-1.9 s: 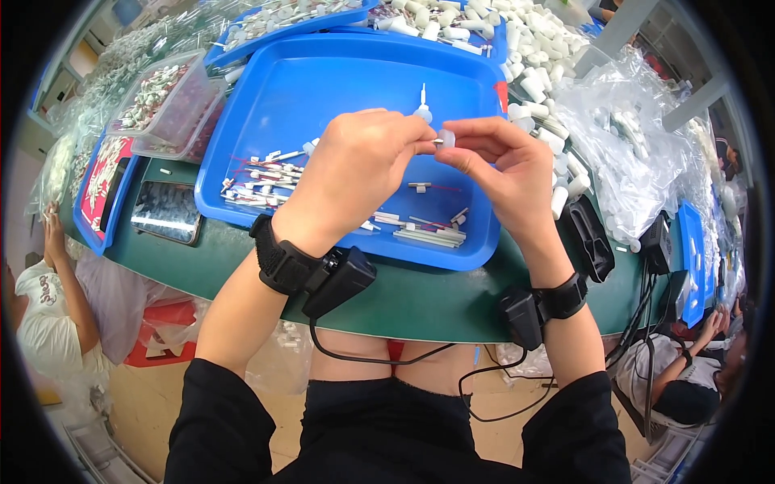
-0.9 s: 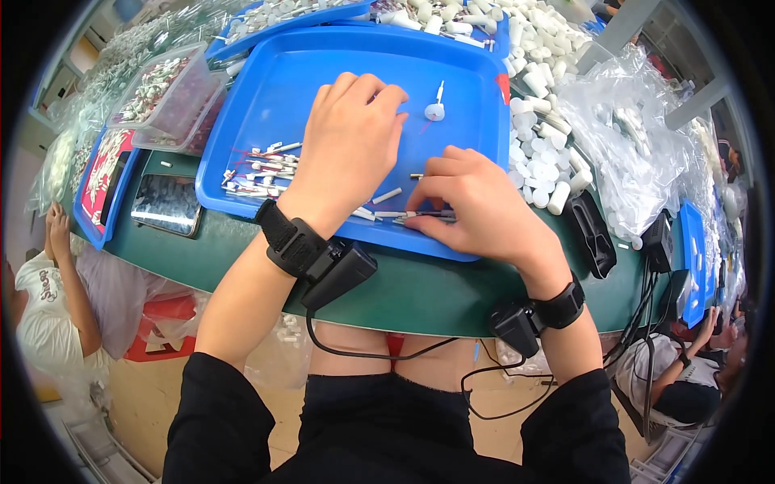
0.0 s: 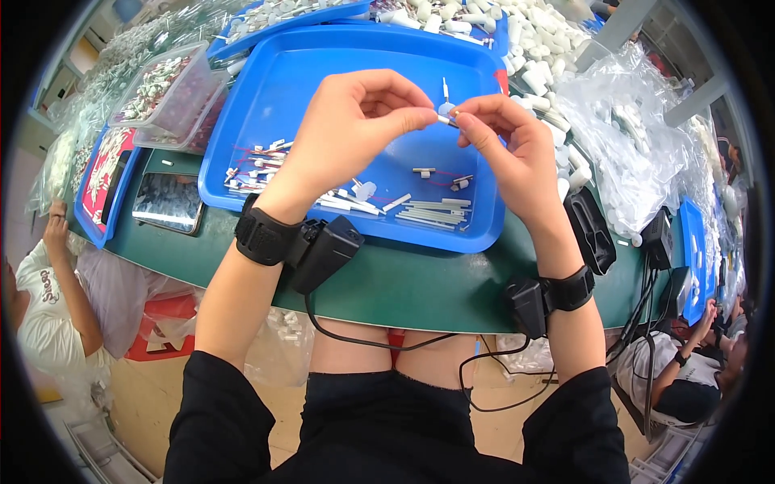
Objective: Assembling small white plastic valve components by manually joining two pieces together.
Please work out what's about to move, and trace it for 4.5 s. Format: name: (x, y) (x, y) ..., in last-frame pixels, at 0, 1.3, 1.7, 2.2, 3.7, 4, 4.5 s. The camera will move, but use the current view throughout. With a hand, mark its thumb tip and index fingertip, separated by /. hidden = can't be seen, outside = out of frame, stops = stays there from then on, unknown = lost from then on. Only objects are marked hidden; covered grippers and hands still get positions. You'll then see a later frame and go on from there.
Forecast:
white valve stem with red wires: (446, 120) (450, 111) (447, 123) (440, 119) (429, 103) (437, 107) (437, 118)
left hand: (428, 120)/(425, 109) (429, 109)/(437, 102) (426, 123)/(434, 110) (413, 128)/(439, 94) (423, 108)/(425, 91) (425, 113)/(427, 104) (411, 112)/(418, 109)
right hand: (461, 122)/(456, 116) (468, 121)/(464, 110) (464, 130)/(462, 122) (464, 124)/(460, 118) (470, 112)/(453, 133) (469, 121)/(460, 112) (469, 132)/(458, 128)

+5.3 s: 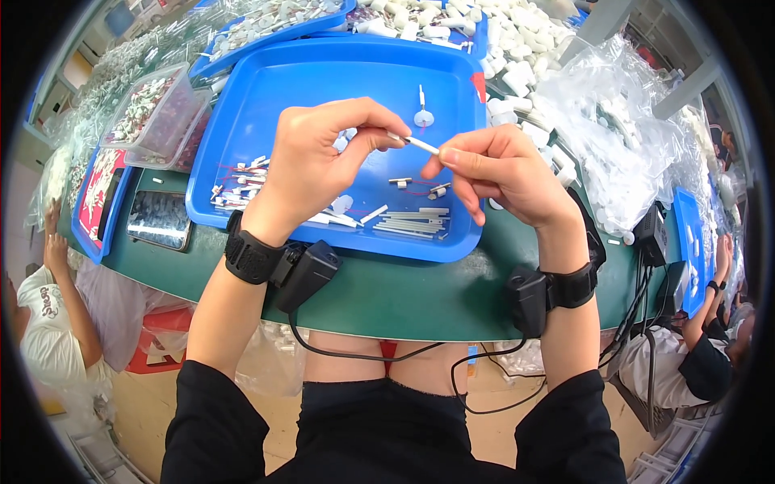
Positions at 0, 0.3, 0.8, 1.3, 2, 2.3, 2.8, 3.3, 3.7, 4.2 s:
white valve stem with red wires: (418, 143) (414, 131) (415, 129) (411, 130) (413, 123) (411, 126) (415, 116) (414, 120) (404, 99) (414, 123)
left hand: (385, 130)/(402, 130) (386, 124)/(393, 123) (385, 122)/(393, 121) (382, 123)/(392, 120) (386, 120)/(388, 109) (385, 122)/(390, 116) (393, 120)/(389, 113) (398, 126)/(396, 117) (383, 107)/(388, 93) (388, 122)/(394, 112)
right hand: (446, 152)/(427, 175) (438, 140)/(419, 156) (448, 130)/(437, 159) (435, 135)/(423, 161) (449, 129)/(444, 151) (443, 132)/(438, 162) (467, 104)/(443, 137) (450, 116)/(443, 152) (464, 114)/(451, 137) (451, 136)/(444, 127)

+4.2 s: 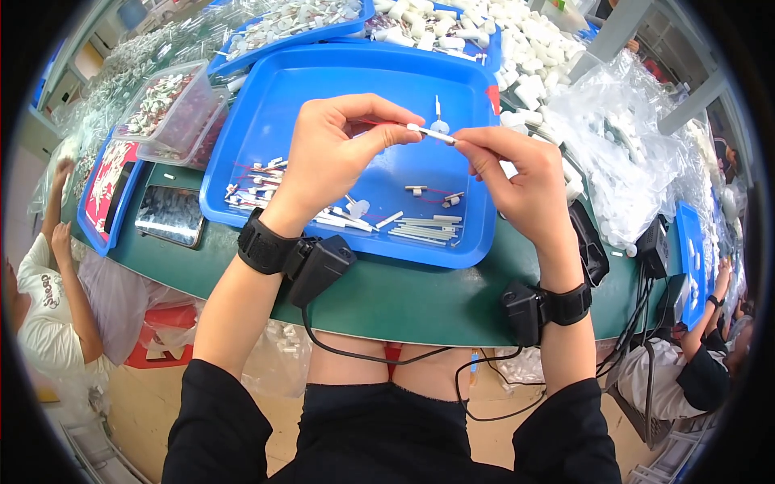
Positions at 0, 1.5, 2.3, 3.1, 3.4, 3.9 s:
white valve stem with red wires: (431, 133) (424, 129) (430, 125) (386, 104) (380, 118) (392, 117)
left hand: (407, 131)/(413, 121) (399, 123)/(410, 117) (409, 132)/(411, 117) (366, 79)/(388, 70) (377, 86)/(401, 83) (393, 98)/(410, 112)
right hand: (466, 147)/(460, 138) (461, 140)/(436, 164) (469, 134)/(453, 154) (510, 118)/(502, 125) (511, 148)/(515, 141) (505, 150)/(506, 138)

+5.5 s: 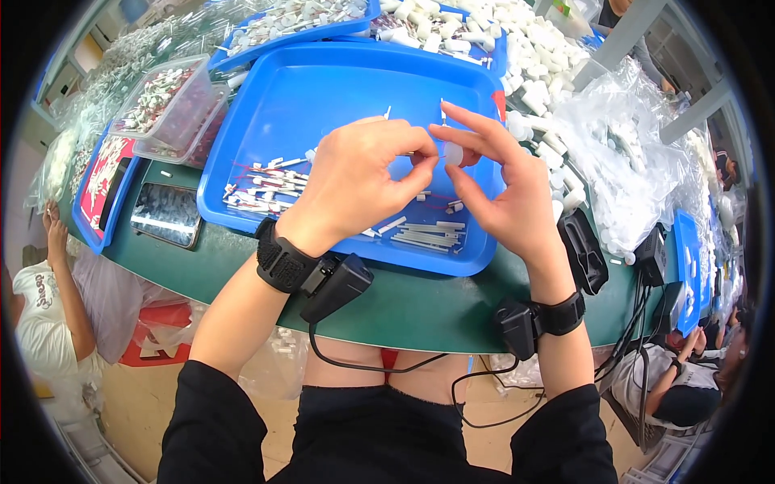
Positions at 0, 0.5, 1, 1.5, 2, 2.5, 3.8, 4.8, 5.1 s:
white valve stem with red wires: (412, 154) (418, 157) (412, 156) (420, 151) (436, 150) (440, 159) (443, 132) (440, 138) (431, 124)
round translucent white cap: (453, 154) (446, 160) (450, 156) (449, 151) (451, 148) (453, 158) (473, 132) (470, 142) (448, 155)
left hand: (426, 160)/(427, 158) (420, 164)/(422, 159) (432, 162)/(436, 157) (428, 159)/(440, 139) (426, 156)/(432, 148) (421, 160)/(429, 156) (411, 136)/(410, 129) (407, 136)/(411, 135) (418, 122)/(419, 115)
right hand: (458, 173)/(448, 108) (453, 181)/(439, 117) (455, 171)/(455, 113) (450, 166)/(460, 113) (452, 166)/(456, 128) (460, 170)/(457, 150) (473, 148)/(476, 120) (471, 158)/(465, 126) (450, 170)/(447, 143)

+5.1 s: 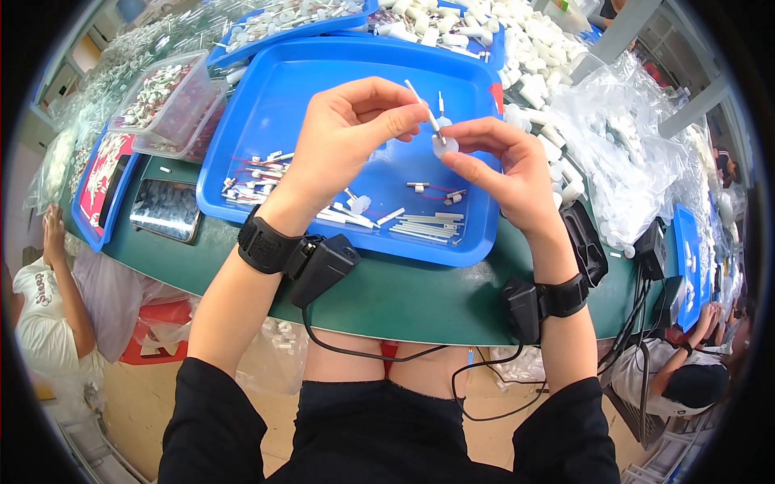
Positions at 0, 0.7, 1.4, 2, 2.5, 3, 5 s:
white valve stem with red wires: (429, 115) (429, 135) (432, 133) (440, 145) (442, 149) (440, 149) (439, 140)
round translucent white cap: (446, 146) (396, 143) (391, 133) hidden hidden hidden hidden
left hand: (416, 113)/(417, 106) (428, 140)/(438, 129) (412, 141)/(421, 129) (415, 146)/(429, 136) (418, 151)/(435, 140) (417, 150)/(436, 139) (408, 144)/(434, 132)
right hand: (448, 161)/(445, 135) (462, 143)/(461, 132) (462, 143)/(462, 136) (468, 149)/(461, 152) (470, 159)/(463, 163) (462, 154)/(456, 158) (462, 134)/(457, 170)

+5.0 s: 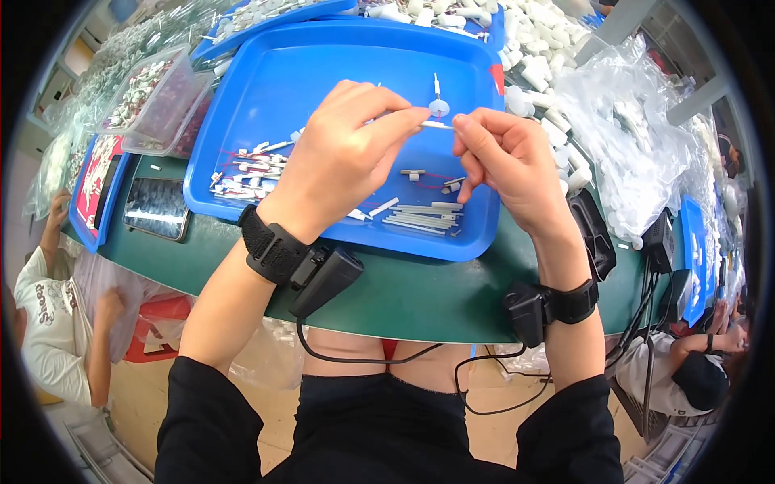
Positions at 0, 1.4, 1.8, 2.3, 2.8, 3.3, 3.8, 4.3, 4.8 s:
white valve stem with red wires: (435, 125) (419, 124) (410, 132) (436, 110) (435, 120) (433, 100) (431, 101) (434, 96) (433, 103)
round translucent white cap: hidden (388, 134) (375, 141) (400, 100) (400, 101) (401, 71) (405, 73) (400, 67) (403, 73)
left hand: (401, 129)/(428, 115) (407, 139)/(408, 98) (384, 153)/(390, 131) (409, 111)/(407, 89) (404, 122)/(403, 92) (388, 72)/(418, 47) (405, 77)/(428, 50) (383, 62)/(415, 45) (393, 78)/(422, 52)
right hand: (459, 117)/(455, 157) (475, 110)/(470, 128) (460, 128)/(461, 135) (470, 124)/(466, 120) (467, 129)/(447, 157) (467, 119)/(443, 134) (460, 113)/(426, 140) (465, 124)/(447, 137) (465, 122)/(436, 147)

